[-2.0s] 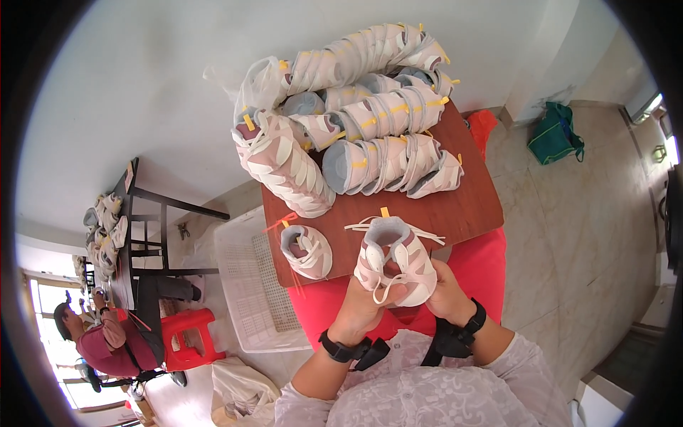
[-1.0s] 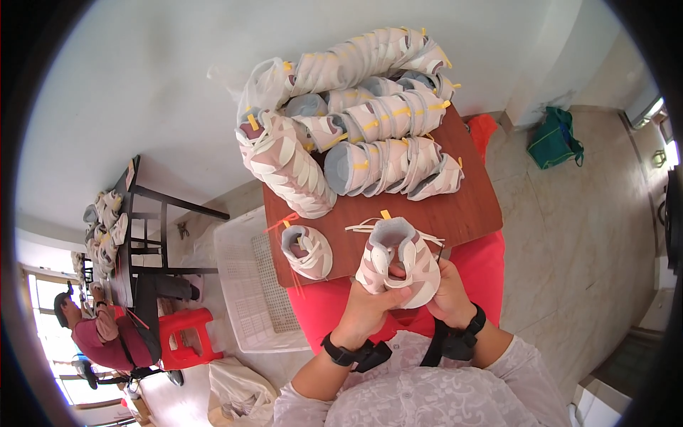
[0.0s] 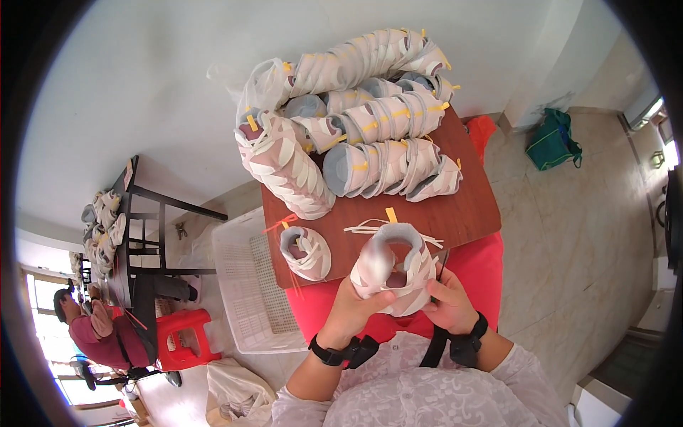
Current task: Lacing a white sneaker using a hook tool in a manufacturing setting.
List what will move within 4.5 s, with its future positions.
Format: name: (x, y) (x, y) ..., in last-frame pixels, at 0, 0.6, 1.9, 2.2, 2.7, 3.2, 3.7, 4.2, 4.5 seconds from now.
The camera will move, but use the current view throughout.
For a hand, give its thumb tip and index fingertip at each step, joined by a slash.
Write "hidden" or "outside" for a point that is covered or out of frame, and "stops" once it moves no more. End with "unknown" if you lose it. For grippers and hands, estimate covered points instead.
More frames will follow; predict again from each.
white and pink laced sneaker upper: (393, 269) (393, 265) (378, 269) (379, 278) (377, 273) (376, 267) (392, 274) stops
green-handled hook tool: (439, 279) (439, 279) (434, 269) (402, 269) (410, 274) (420, 262) (429, 273) stops
left hand: (395, 291)/(388, 259) (365, 274)/(374, 250) (355, 277)/(368, 249) (365, 277)/(381, 251) (363, 273)/(367, 251) (356, 279)/(355, 250) (371, 288)/(363, 253) (376, 287)/(369, 255) (376, 289)/(373, 259)
right hand: (429, 279)/(420, 267) (427, 272)/(425, 266) (418, 268)/(420, 250) (403, 277)/(402, 266) (404, 276)/(403, 269) (405, 265)/(403, 257) (411, 282)/(399, 259) (413, 281)/(406, 265) (415, 284)/(406, 266)

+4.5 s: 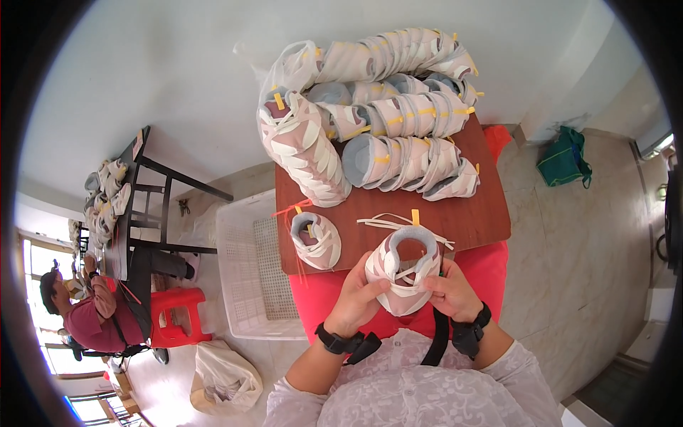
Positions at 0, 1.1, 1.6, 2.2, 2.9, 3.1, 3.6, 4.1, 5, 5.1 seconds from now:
white and pink laced sneaker upper: (403, 270) (390, 270) (378, 271) (382, 260) (388, 265) (377, 260) (385, 277) (392, 275) (381, 259) (384, 261)
green-handled hook tool: (442, 271) (409, 274) (432, 271) (396, 278) (412, 283) (437, 268) (410, 276) (407, 274) (438, 282) (439, 282)
left hand: (388, 282)/(387, 252) (386, 278)/(380, 250) (365, 279)/(363, 248) (380, 277)/(366, 248) (385, 279)/(371, 253) (370, 277)/(362, 244) (375, 277)/(373, 251) (403, 302)/(386, 257) (388, 292)/(366, 240) (385, 292)/(363, 241)
right hand: (427, 281)/(418, 263) (410, 277)/(412, 269) (419, 280)/(429, 272) (391, 283)/(397, 275) (405, 295)/(411, 288) (414, 277)/(418, 265) (406, 284)/(405, 276) (410, 280)/(411, 272) (424, 273)/(429, 265) (419, 278)/(421, 273)

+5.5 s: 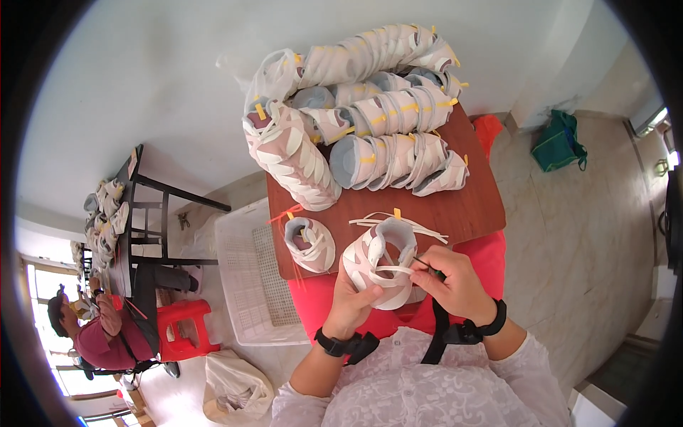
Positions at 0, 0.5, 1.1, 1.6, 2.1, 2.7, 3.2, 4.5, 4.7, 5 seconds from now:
white and pink laced sneaker upper: (380, 264) (379, 263) (375, 264) (376, 260) (375, 260) (380, 261) (383, 268) (364, 277) (362, 277) (367, 272)
green-handled hook tool: (431, 269) (427, 273) (425, 273) (410, 277) (392, 280) (395, 273) (401, 271) (405, 284) (403, 283) (416, 276)
left hand: (382, 290)/(362, 245) (380, 289)/(360, 243) (370, 293)/(358, 247) (378, 285)/(360, 245) (383, 286)/(361, 246) (386, 287)/(365, 247) (389, 292)/(374, 250) (344, 300)/(341, 263) (343, 301)/(341, 267) (349, 296)/(353, 265)
right hand: (415, 280)/(418, 271) (413, 281)/(415, 272) (412, 283)/(416, 276) (409, 281)/(409, 269) (397, 287)/(398, 278) (399, 282)/(402, 271) (399, 279)/(402, 270) (393, 295)/(401, 284) (392, 294)/(401, 284) (400, 285)/(407, 276)

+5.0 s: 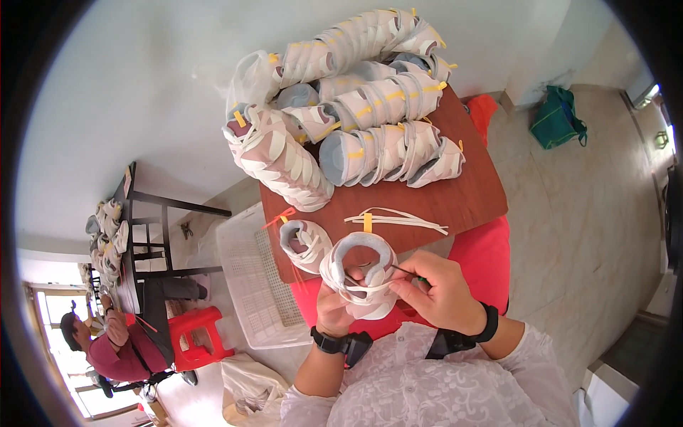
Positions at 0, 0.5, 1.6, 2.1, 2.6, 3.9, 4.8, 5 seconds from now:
white and pink laced sneaker upper: (361, 274) (360, 276) (383, 265) (381, 268) (382, 268) (378, 272) (402, 266) (401, 274)
green-handled hook tool: (412, 275) (422, 255) (428, 264) (399, 279) (397, 270) (435, 254) (435, 264) (433, 267)
left hand: (345, 299)/(348, 266) (355, 303)/(356, 262) (379, 291)/(370, 247) (392, 297)/(381, 255) (392, 296)/(389, 261) (379, 296)/(374, 256) (377, 268)/(355, 240) (391, 282)/(385, 249)
right hand: (395, 287)/(402, 276) (403, 265)/(407, 262) (406, 267)/(417, 240) (398, 285)/(399, 277) (402, 278)/(411, 273) (404, 276)/(414, 257) (408, 273)/(413, 251) (407, 276)/(411, 253)

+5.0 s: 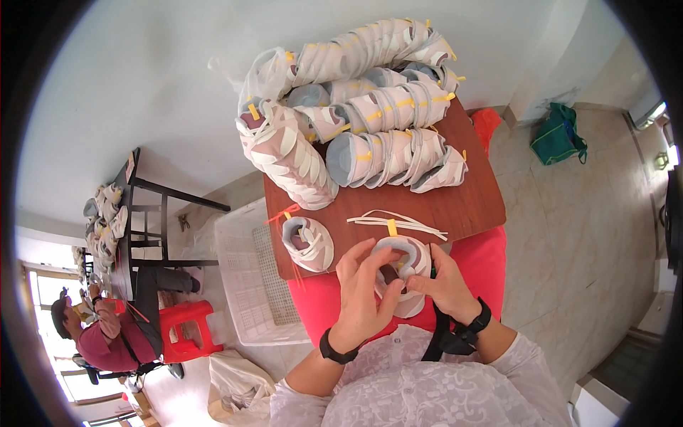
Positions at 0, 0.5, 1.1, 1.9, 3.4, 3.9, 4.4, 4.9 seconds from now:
white and pink laced sneaker upper: (402, 274) (403, 279) (402, 279) (404, 280) (389, 275) (389, 271) (389, 260) (387, 253)
green-handled hook tool: (433, 269) (433, 269) (429, 272) (431, 272) (406, 282) (399, 277) (407, 268) (415, 260)
left hand: (392, 282)/(389, 249) (401, 287)/(398, 270) (398, 288)/(398, 266) (396, 289)/(398, 266) (382, 279)/(379, 266) (384, 277)/(378, 266) (386, 269)/(381, 260) (387, 261)/(383, 251)
right hand: (408, 277)/(412, 255) (414, 272)/(412, 257) (405, 284)/(409, 258) (408, 280)/(411, 256) (410, 283)/(411, 281) (407, 281)/(411, 280) (404, 275)/(406, 274) (398, 260)/(405, 258)

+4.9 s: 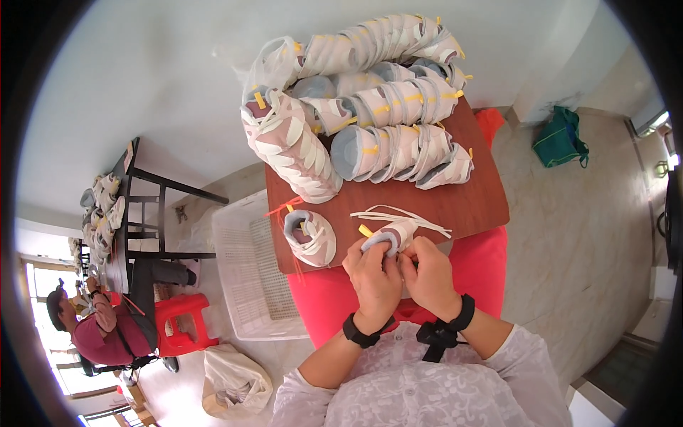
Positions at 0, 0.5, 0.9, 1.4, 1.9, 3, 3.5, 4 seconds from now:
white and pink laced sneaker upper: (392, 248) (401, 250) (404, 269) (401, 268) (407, 267) (390, 267) (391, 259) (382, 269)
left hand: (391, 256)/(387, 246) (393, 254)/(388, 245) (394, 273)/(401, 257) (391, 271)/(388, 261) (384, 268)/(379, 251) (385, 271)/(384, 244) (386, 266)/(378, 241) (371, 257)/(379, 247)
right hand: (403, 255)/(410, 253) (413, 254)/(428, 236) (412, 260)/(403, 250) (416, 266)/(402, 257) (430, 264)/(416, 257) (412, 264)/(412, 252) (407, 271)/(409, 260) (405, 262)/(404, 258)

